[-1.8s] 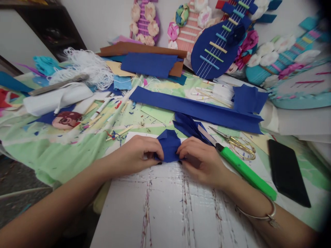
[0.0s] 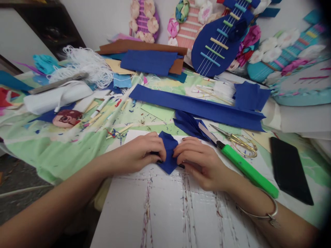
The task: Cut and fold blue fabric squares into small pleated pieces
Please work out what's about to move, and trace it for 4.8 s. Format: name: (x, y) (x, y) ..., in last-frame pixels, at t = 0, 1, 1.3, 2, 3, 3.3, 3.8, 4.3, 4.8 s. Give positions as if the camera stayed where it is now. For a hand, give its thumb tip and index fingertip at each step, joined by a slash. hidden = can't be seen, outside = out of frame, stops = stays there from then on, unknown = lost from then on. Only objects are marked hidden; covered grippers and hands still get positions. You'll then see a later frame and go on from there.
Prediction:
left hand: (161, 156)/(163, 164) (164, 154)/(166, 155) (162, 155)/(166, 157) (165, 153)/(167, 156) (165, 152)/(169, 150) (165, 152)/(169, 151) (164, 178)/(170, 170) (167, 190)/(174, 169) (167, 191)/(174, 170)
right hand: (186, 164)/(179, 169) (175, 158)/(177, 158) (175, 157)/(178, 160) (175, 158)/(176, 159) (173, 158)/(174, 158) (175, 157)/(169, 160) (175, 156)/(169, 159) (174, 156)/(171, 151) (174, 155)/(171, 153)

